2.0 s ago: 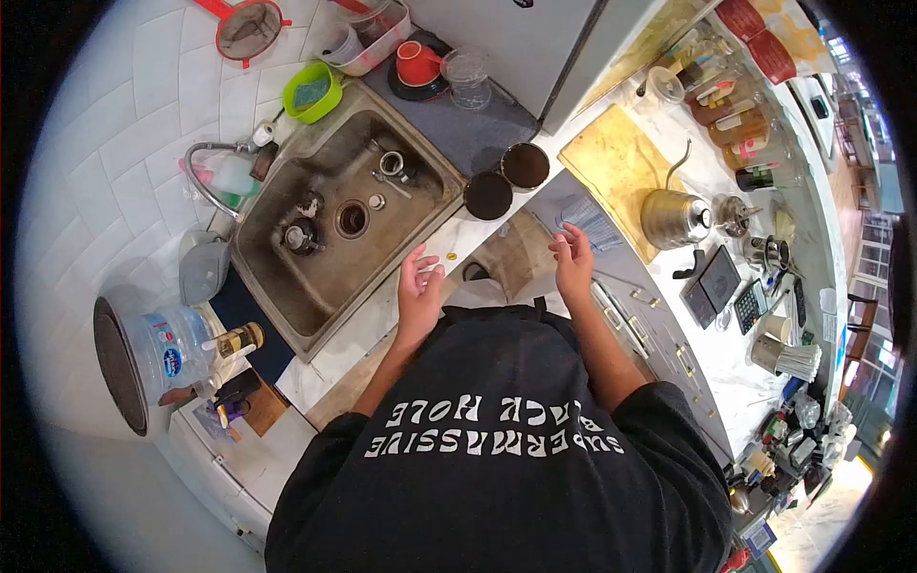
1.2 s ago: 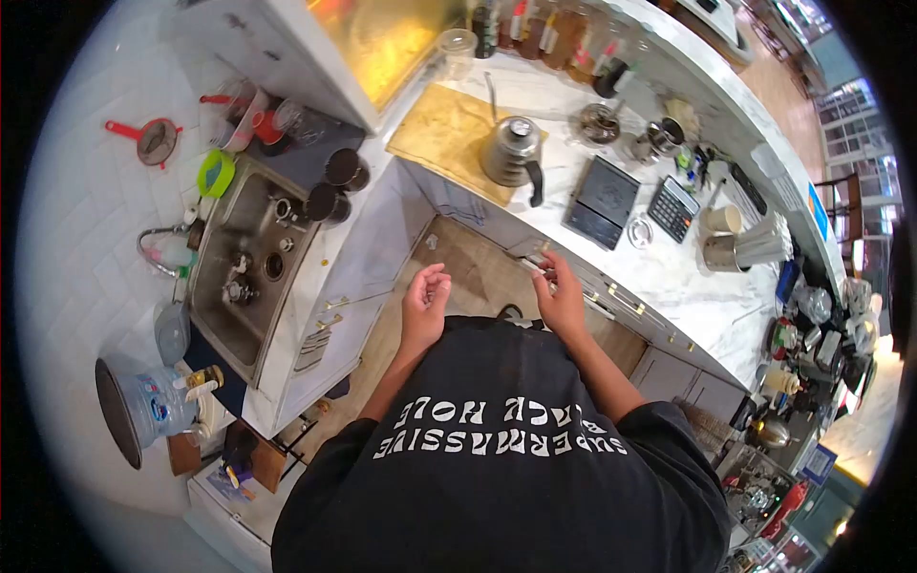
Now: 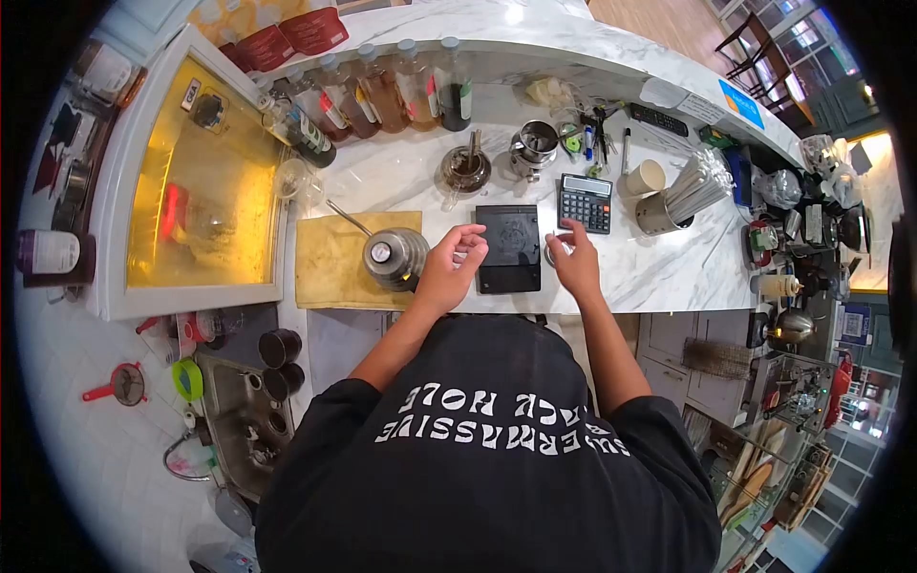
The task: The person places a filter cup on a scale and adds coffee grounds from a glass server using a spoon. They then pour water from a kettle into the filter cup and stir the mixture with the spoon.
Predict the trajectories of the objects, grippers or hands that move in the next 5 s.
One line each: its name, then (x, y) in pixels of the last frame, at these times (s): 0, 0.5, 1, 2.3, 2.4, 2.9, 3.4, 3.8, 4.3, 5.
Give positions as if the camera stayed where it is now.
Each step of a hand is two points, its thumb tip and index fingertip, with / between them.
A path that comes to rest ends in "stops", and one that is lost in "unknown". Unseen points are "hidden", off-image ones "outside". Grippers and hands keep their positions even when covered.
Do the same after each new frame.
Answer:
metal filter cup: (537, 140) (537, 143) (552, 130) stops
left hand: (484, 245)/(481, 226) (461, 218)/(458, 207) (464, 193)/(452, 197) (336, 248)/(335, 243) (341, 243)/(339, 238) (350, 212)/(352, 211) (358, 192)/(358, 192) (357, 193)/(360, 191) (357, 192)/(360, 186) (363, 186)/(368, 182)
right hand: (549, 234)/(563, 218) (525, 175)/(528, 182) (540, 161)/(540, 173) (464, 279)/(466, 260) (444, 287)/(445, 270) (415, 290)/(421, 292) (401, 291)/(402, 297) (394, 296)/(390, 296) (389, 295)/(384, 295) (385, 296)/(382, 296)

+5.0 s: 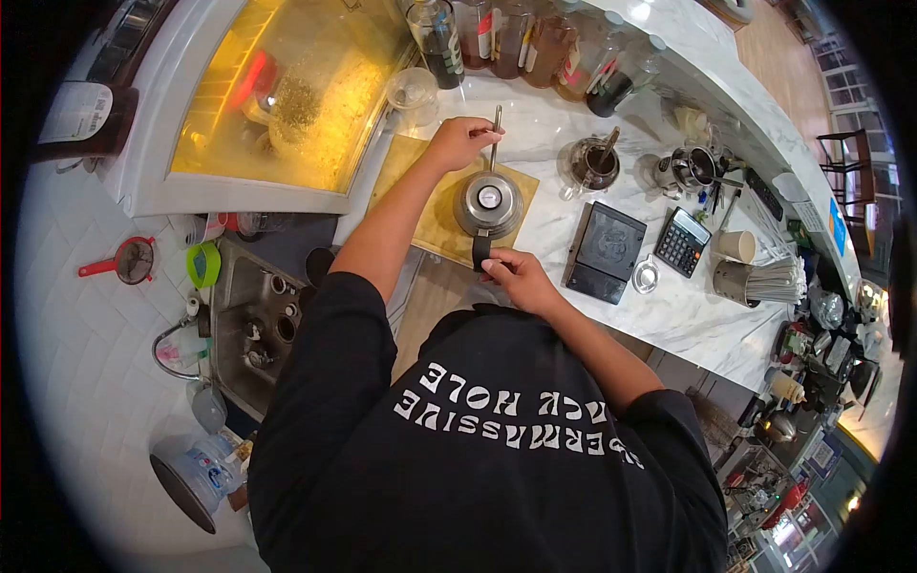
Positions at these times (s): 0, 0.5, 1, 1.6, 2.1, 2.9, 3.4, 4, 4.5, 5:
left hand: (497, 132)/(500, 130) (506, 134)/(504, 130) (510, 134)/(504, 130) (506, 135)/(503, 130) (434, 214)/(437, 206) (442, 356)/(439, 343) (362, 374)/(358, 358) (271, 373)/(270, 361) (268, 364)/(268, 355) (266, 337)/(267, 326)
right hand: (484, 260)/(477, 257) (478, 255)/(470, 251) (476, 255)/(468, 253) (481, 259)/(470, 250) (563, 264)/(551, 255) (556, 319)/(545, 314) (451, 318)/(445, 307) (234, 270)/(225, 235) (244, 242)/(225, 205) (243, 242)/(236, 212)

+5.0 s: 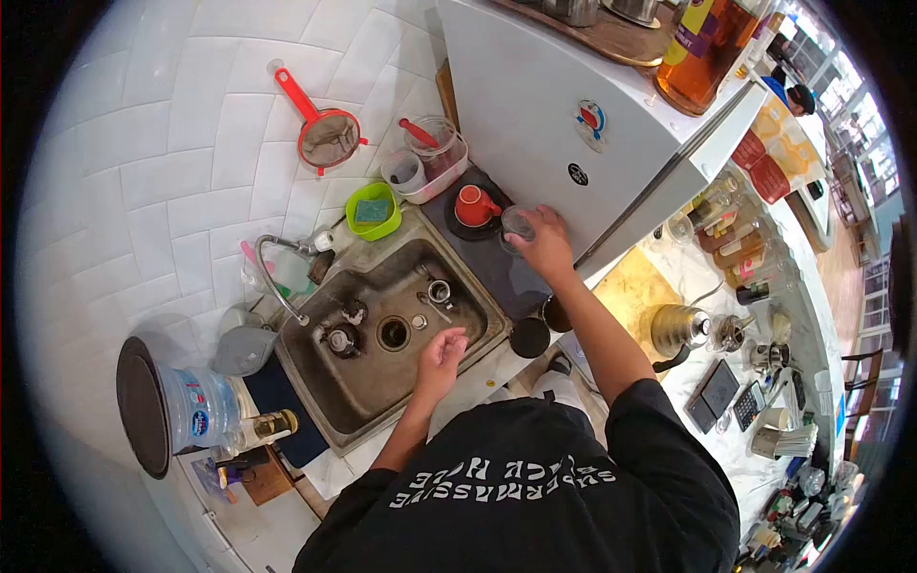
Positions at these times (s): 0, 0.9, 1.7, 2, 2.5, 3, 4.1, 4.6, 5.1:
clear plastic cup with black logo: (513, 238) (520, 236) (490, 257) (486, 264) (502, 327) (601, 359) (636, 354) (686, 351) (701, 371)
clear plastic dome lid: (519, 222) (585, 308) (577, 297) (579, 300) (622, 338) (687, 396) (669, 387) (669, 379) (669, 379)
left hand: (461, 338)/(463, 328) (523, 246)/(526, 212) (491, 283)/(473, 245) (491, 294)/(464, 257) (521, 367)/(494, 320) (635, 405)/(623, 355) (672, 393)/(665, 346) (702, 391)/(713, 345) (718, 406)/(728, 365)
right hand: (511, 238)/(524, 209) (571, 320)/(595, 294) (561, 312)/(583, 284) (562, 316)/(584, 288) (609, 351)/(630, 326) (684, 404)/(700, 391) (672, 398)/(691, 379) (713, 428)/(725, 426) (702, 425)/(713, 411)

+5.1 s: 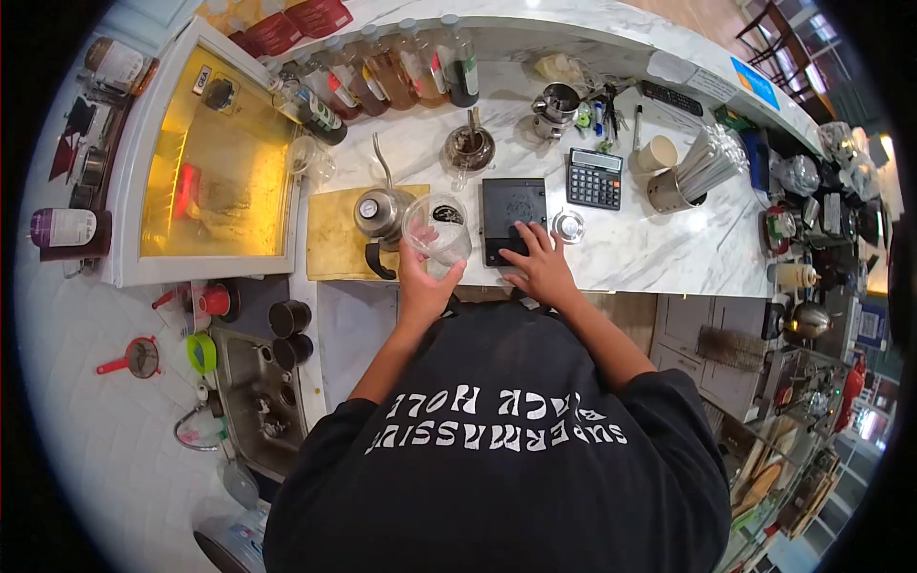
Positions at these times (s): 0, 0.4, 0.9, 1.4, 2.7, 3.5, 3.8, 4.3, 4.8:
clear plastic cup with black logo: (437, 232) (423, 248) (423, 246) (432, 240) (560, 211) (560, 226) (570, 203) (523, 199) (516, 200)
left hand: (462, 259)/(418, 217) (456, 266)/(405, 237) (449, 268)/(400, 234) (452, 262)/(412, 225) (565, 240)/(553, 192) (567, 251)/(559, 202) (546, 244)/(525, 207) (474, 276)/(457, 259) (462, 256)/(451, 236)
right hand: (509, 272)/(506, 247) (504, 276)/(495, 253) (504, 272)/(493, 250) (512, 260)/(515, 225) (609, 191)/(601, 171) (601, 220)/(588, 183) (597, 210)/(590, 164) (542, 220)/(527, 170) (522, 225)/(515, 168)

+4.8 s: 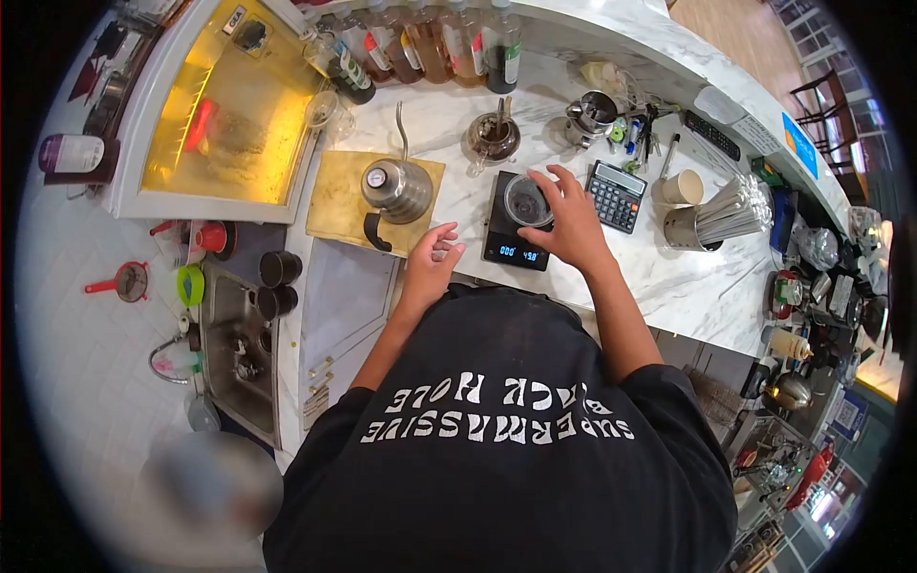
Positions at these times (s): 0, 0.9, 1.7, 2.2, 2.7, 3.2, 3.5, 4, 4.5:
metal filter cup: (596, 110) (596, 110) (597, 112) (596, 100) (559, 181) (536, 195) stops
left hand: (461, 245)/(455, 222) (539, 125)/(540, 102) (577, 107)/(571, 117) (569, 93)/(563, 110) (525, 175)/(518, 186) (504, 190)/(500, 202) (503, 195)/(503, 203) (472, 204)/(467, 169) (472, 210)/(462, 175)
right hand: (528, 229)/(534, 170) (568, 246)/(619, 224) (570, 259)/(621, 245) (615, 215)/(647, 206) (600, 258)/(620, 251) (589, 266)/(605, 258) (580, 256)/(597, 244) (562, 211)/(587, 189) (574, 204)/(572, 189)

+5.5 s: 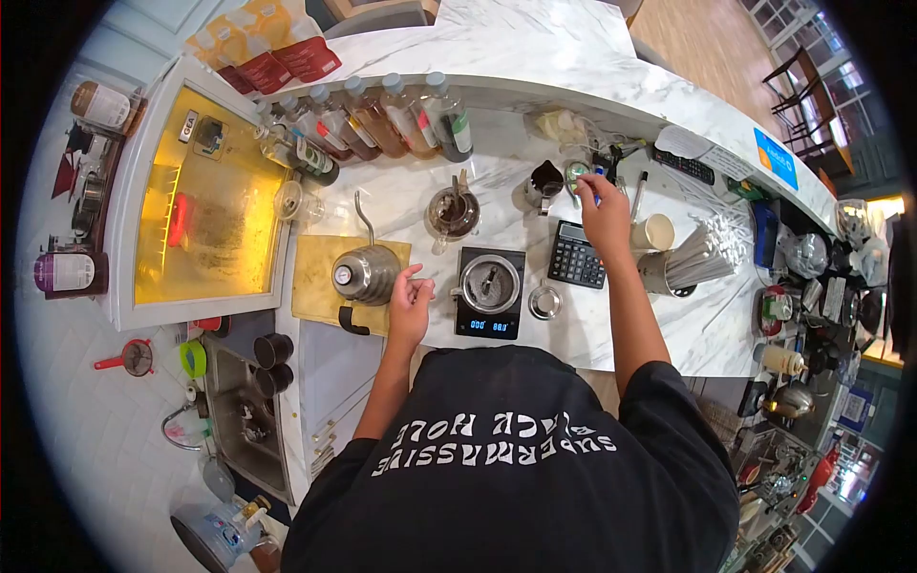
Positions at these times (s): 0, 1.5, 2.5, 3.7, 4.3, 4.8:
glass coffee server: (453, 213) (439, 226) (440, 363) (389, 339) (382, 316) (438, 288)
metal spoon: (456, 192) (456, 192) (474, 363) (454, 352) (440, 341) (496, 312)
left hand: (429, 279)/(421, 262) (423, 239)/(427, 252) (423, 387)/(412, 391) (376, 364)/(359, 362) (373, 344)/(358, 342) (418, 312)/(400, 313)
right hand: (578, 181)/(579, 178) (568, 235)/(576, 216) (466, 401)/(457, 393) (428, 399)/(410, 405) (430, 372)/(416, 372) (492, 325)/(482, 309)

